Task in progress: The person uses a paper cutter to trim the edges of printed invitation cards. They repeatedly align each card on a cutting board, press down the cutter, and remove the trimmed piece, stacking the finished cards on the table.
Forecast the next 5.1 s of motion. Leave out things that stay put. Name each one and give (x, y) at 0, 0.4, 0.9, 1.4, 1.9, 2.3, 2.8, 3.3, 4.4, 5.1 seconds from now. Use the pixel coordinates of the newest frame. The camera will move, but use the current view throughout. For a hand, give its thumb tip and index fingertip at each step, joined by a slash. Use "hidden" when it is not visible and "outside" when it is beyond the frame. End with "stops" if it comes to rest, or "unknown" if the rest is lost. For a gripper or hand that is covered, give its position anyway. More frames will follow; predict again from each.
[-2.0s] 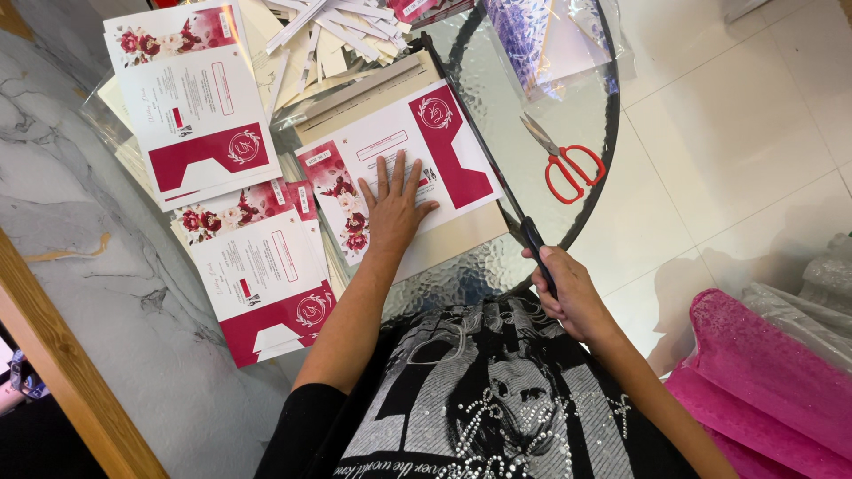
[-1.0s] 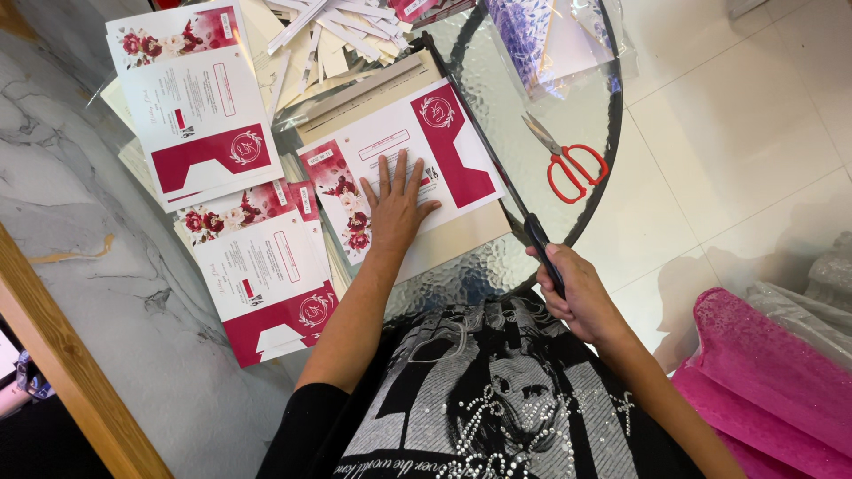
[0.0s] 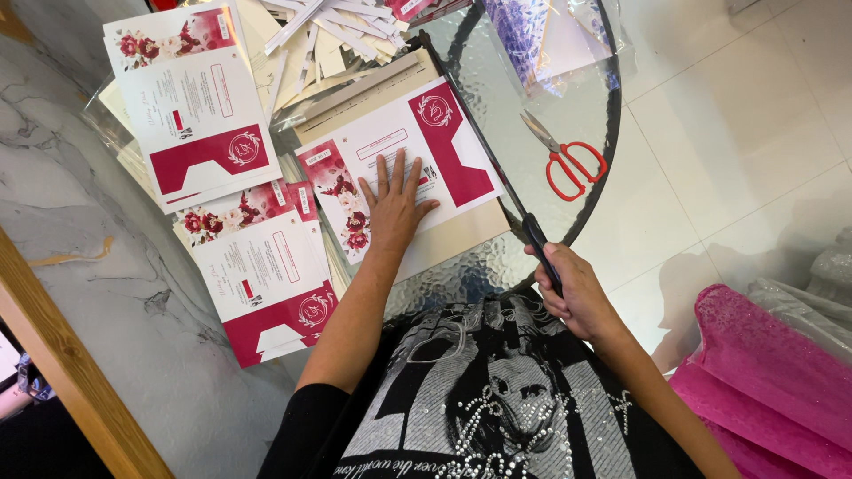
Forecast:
red and white floral invitation card: (399, 168) (399, 167) (399, 167) (399, 168) (396, 169) (395, 170) (395, 170) (394, 172) (405, 186) (421, 190)
left hand: (437, 201)/(420, 159) (437, 199)/(420, 159) (438, 208)/(410, 167) (439, 208)/(411, 167) (439, 210)/(410, 169) (437, 210)/(408, 169) (437, 214)/(408, 170) (437, 214)/(409, 172) (432, 209)/(416, 181) (403, 220)/(397, 190)
right hand: (547, 245)/(525, 250) (546, 245)/(524, 250) (545, 244)/(526, 250) (544, 246)/(525, 253) (541, 247)/(524, 255) (529, 239)/(521, 265) (523, 249)/(519, 270) (519, 248)/(519, 269) (563, 235)/(531, 254) (580, 225)/(543, 238)

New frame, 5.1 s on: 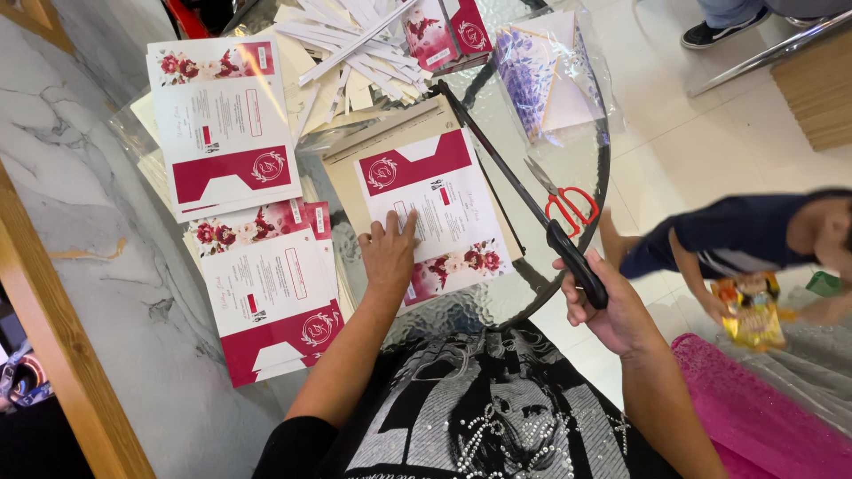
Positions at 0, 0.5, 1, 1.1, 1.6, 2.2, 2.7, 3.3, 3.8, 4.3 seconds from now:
red and white floral invitation card: (435, 216) (438, 206) (437, 196) (436, 196) (436, 195) (437, 196) (441, 187) stops
left hand: (416, 242)/(414, 214) (434, 238)/(417, 203) (435, 230)/(419, 194) (435, 231)/(418, 194) (435, 230)/(419, 193) (436, 231)/(419, 193) (443, 257)/(425, 215) stops
right hand: (590, 251)/(554, 263) (581, 254)/(553, 275) (581, 256)/(551, 268) (579, 259)/(549, 268) (575, 262)/(548, 273) (568, 270)/(548, 282) (578, 257)/(559, 278) (573, 251)/(561, 272) stops

